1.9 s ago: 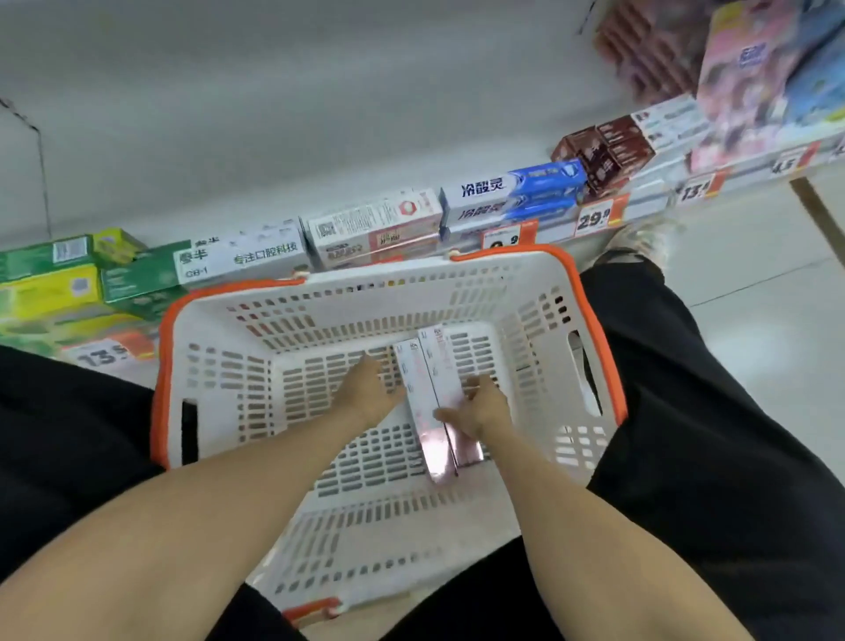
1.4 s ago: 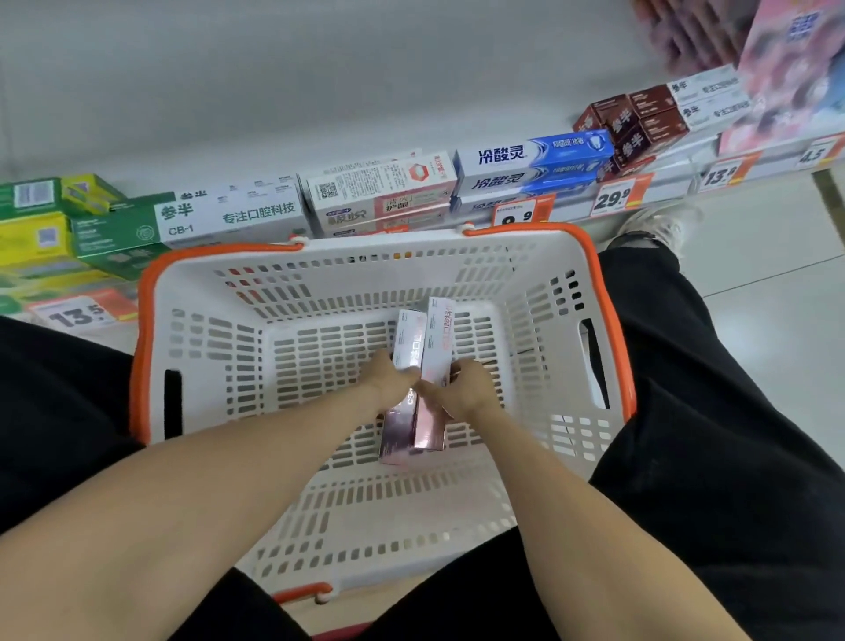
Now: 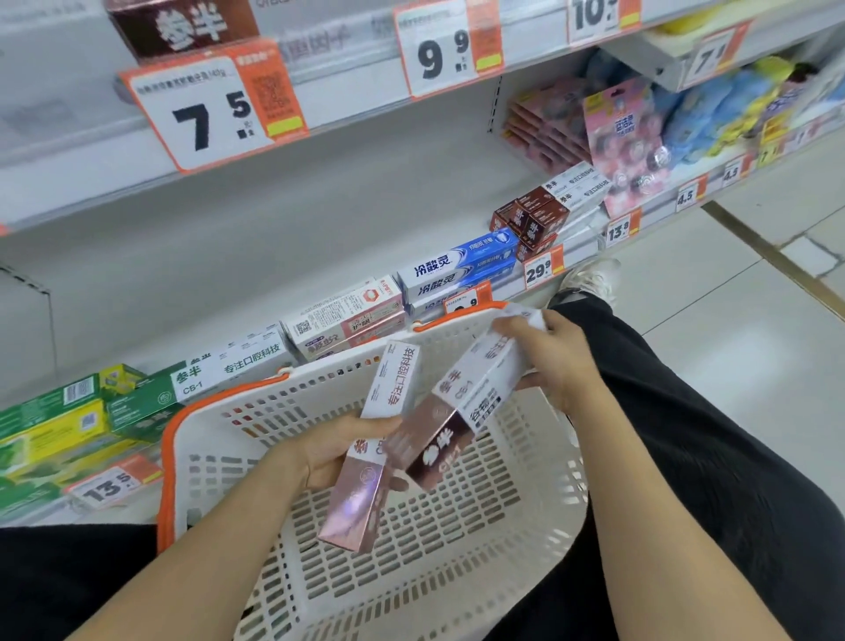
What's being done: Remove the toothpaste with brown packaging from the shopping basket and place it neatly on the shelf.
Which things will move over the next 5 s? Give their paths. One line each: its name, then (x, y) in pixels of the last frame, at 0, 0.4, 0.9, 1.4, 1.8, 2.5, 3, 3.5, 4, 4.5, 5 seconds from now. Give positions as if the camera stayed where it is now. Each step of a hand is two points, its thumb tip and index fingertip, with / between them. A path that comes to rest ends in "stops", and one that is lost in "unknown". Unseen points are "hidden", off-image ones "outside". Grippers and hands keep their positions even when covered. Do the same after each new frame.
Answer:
brown and white toothpaste box: (465, 397) (494, 362) (460, 347) (425, 298) outside outside stops
brown and white toothpaste box: (372, 447) (380, 429) (331, 381) (169, 395) (9, 338) outside outside outside outside outside hidden
left hand: (411, 439)/(423, 421) (406, 400)/(422, 388) (360, 356)/(356, 334) (242, 379)/(239, 319) (48, 282)/(113, 240) outside outside outside outside outside outside
right hand: (497, 326)/(506, 322) (543, 310)/(545, 317) (509, 315)/(508, 337) (487, 334)/(500, 303) outside outside outside outside (114, 311)/(78, 179) (10, 118)/(198, 190) outside

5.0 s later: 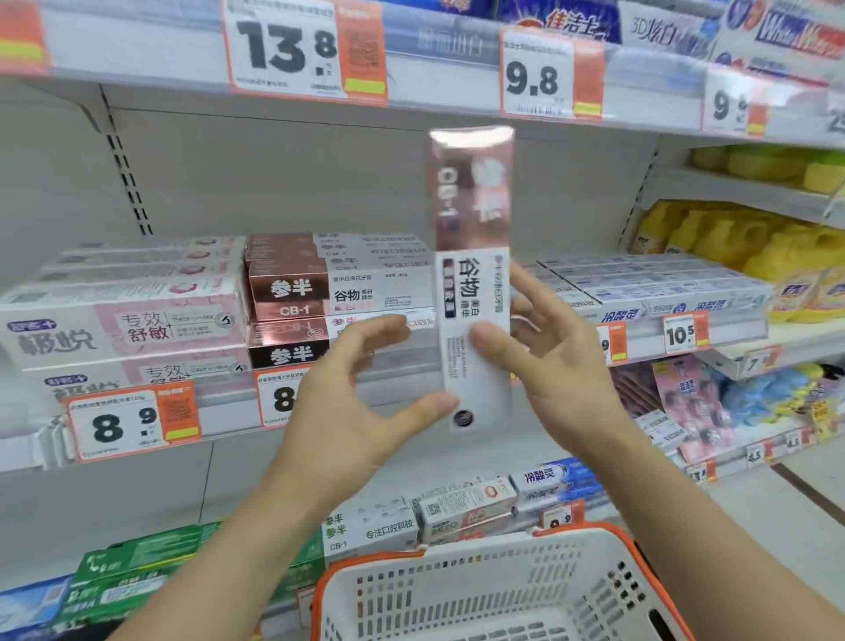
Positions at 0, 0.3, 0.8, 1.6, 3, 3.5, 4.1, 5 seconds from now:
brown and white toothpaste box: (346, 284) (346, 284) (345, 259) (334, 262) (366, 265) stops
brown and white toothpaste box: (473, 278) (378, 253) (345, 293) (333, 293) (367, 288) stops
left hand: (459, 403)/(411, 325) (311, 331)/(248, 259) (288, 360)/(251, 259) (276, 354)/(248, 243) (58, 237)/outside (56, 278)/(112, 280) (46, 251)/(67, 262) (336, 250)/(309, 227)
right hand: (477, 331)/(490, 264) (432, 270)/(411, 229) (401, 327)/(402, 230) (403, 348)/(380, 244) (241, 353)/(219, 233) (208, 351)/(191, 248) (227, 361)/(207, 230) (370, 328)/(370, 240)

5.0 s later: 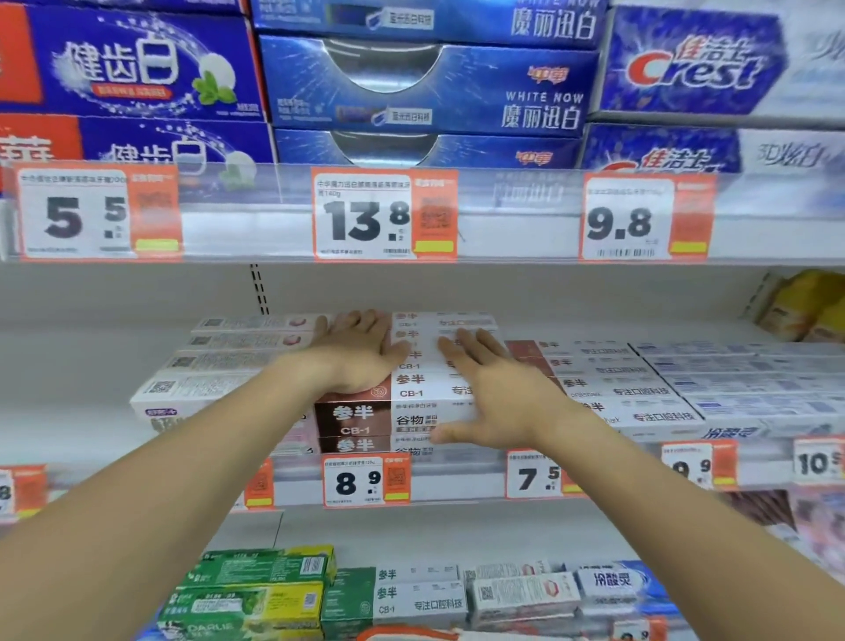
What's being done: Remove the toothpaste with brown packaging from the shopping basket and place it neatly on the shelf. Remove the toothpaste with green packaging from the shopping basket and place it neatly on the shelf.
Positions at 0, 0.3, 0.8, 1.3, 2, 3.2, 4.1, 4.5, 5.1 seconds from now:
left hand: (408, 341)/(388, 309) (435, 355)/(415, 320) (445, 398)/(415, 333) (444, 411)/(426, 329) (418, 437)/(430, 350) outside outside outside outside
right hand: (430, 433)/(442, 333) (442, 443)/(446, 335) (439, 340)/(455, 313) (466, 407)/(473, 338) (489, 429)/(477, 361) outside outside outside outside

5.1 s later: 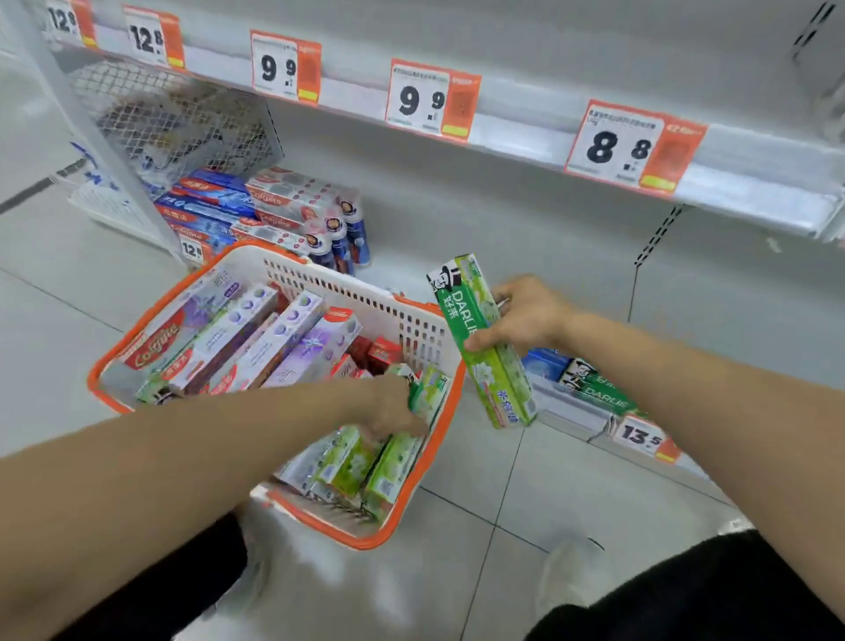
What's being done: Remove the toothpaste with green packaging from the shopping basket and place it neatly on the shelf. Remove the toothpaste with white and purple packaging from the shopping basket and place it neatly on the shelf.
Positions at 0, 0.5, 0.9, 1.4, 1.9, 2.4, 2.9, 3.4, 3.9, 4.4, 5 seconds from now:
green Darlie toothpaste box: (482, 341) (473, 338) (399, 261) (385, 166) (478, 4) (435, 20) (449, 15) (493, 12) (491, 23) (498, 34) (498, 34)
green Darlie toothpaste box: (359, 447) (372, 400) (345, 252) (330, 184) (332, 94) (311, 35) outside (478, 58) stops
white and purple Colgate box: (312, 354) (312, 354) (312, 354) (312, 354) (312, 354) (312, 354) (312, 354) (312, 354) (312, 354) (312, 354) (311, 388)
left hand: (428, 430)/(394, 433) (379, 382)/(376, 377) (368, 232)/(391, 241) (375, 170)/(377, 157) (338, 63)/(352, 71) (329, 9)/(331, 20) outside (407, 25)/outside (417, 7)/(410, 7) (350, 99)/(351, 100) (280, 373)/(253, 364)
right hand: (459, 355)/(476, 333) (434, 327)/(469, 313) (374, 227)/(397, 231) (374, 160)/(371, 145) (497, 26)/outside outside outside (550, 42)/(541, 17) (497, 82)/(511, 36) (375, 84)/(373, 74) (303, 333)/(344, 308)

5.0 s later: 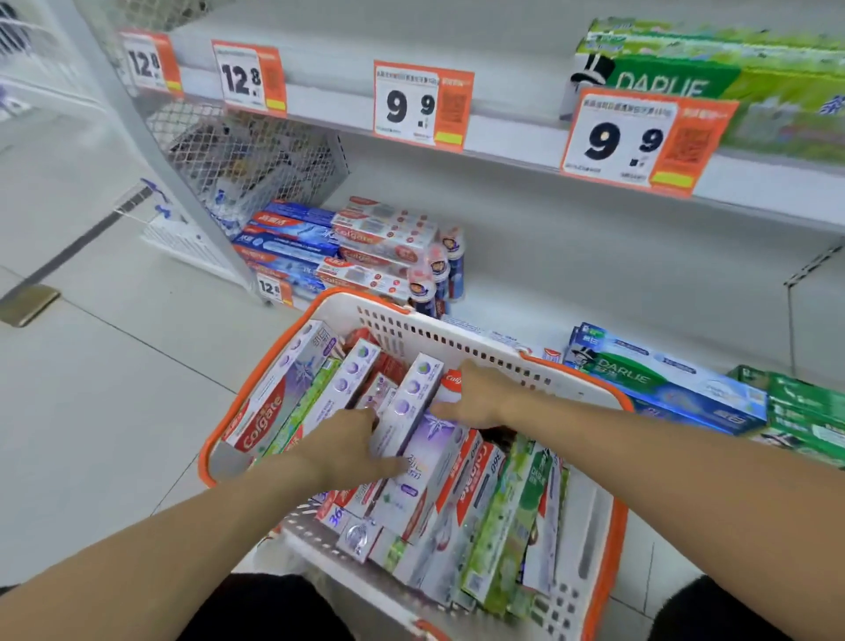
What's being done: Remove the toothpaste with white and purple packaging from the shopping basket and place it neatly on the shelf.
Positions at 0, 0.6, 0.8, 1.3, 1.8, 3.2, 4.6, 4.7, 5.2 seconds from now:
white and purple Colgate box: (425, 460) (485, 387) (553, 406) (661, 330) (681, 229) outside outside outside hidden
white and purple Colgate box: (396, 430) (443, 348) (479, 367) (564, 293) (563, 255) (717, 280) outside (843, 233) outside
left hand: (407, 463)/(372, 447) (441, 398)/(445, 370) (509, 397)/(509, 371) (618, 330)/(586, 291) (620, 270)/(581, 251) (775, 346)/(730, 307) outside outside/(833, 220) outside
right hand: (426, 410)/(459, 369) (507, 330)/(512, 305) (537, 326)/(551, 296) (603, 323)/(574, 309) (618, 295)/(613, 260) outside outside outside outside

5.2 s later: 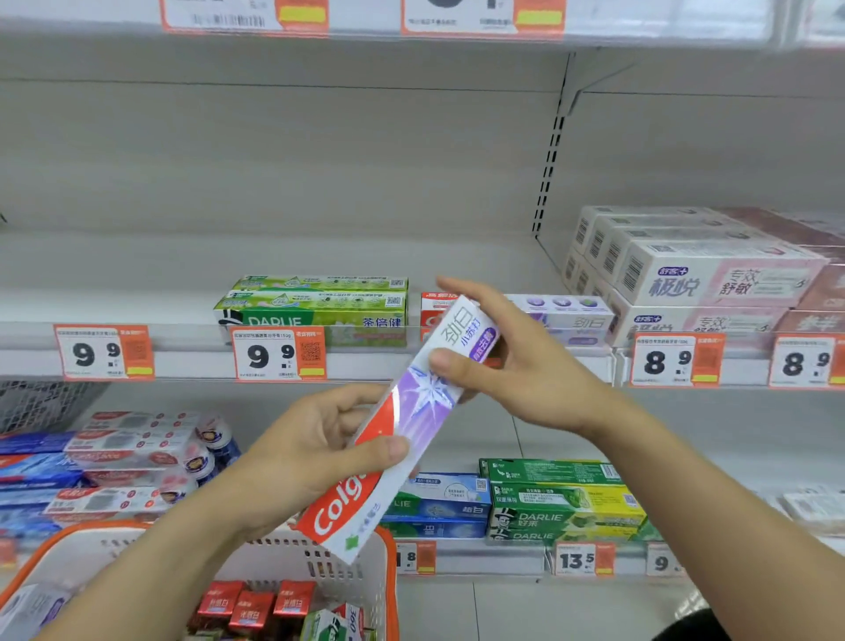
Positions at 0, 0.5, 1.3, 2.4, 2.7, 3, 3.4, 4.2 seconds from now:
white and purple Colgate box: (526, 317) (526, 317) (487, 274) (504, 284) (504, 284) (504, 284) (504, 284) hidden
white and purple Colgate box: (399, 426) (433, 325) (481, 313) (509, 316) (509, 316) (509, 316) (509, 316) hidden
left hand: (400, 450)/(409, 405) (368, 373)/(349, 326) (432, 282)/(419, 248) (422, 323)/(395, 271) (423, 325)/(399, 271) (353, 353)/(351, 329) outside outside
right hand: (432, 356)/(433, 288) (504, 322)/(502, 272) (534, 290)/(533, 276) (483, 324)/(472, 284) (457, 339)/(468, 280) (391, 358)/(383, 321) (221, 614)/(226, 574) outside/(164, 635)

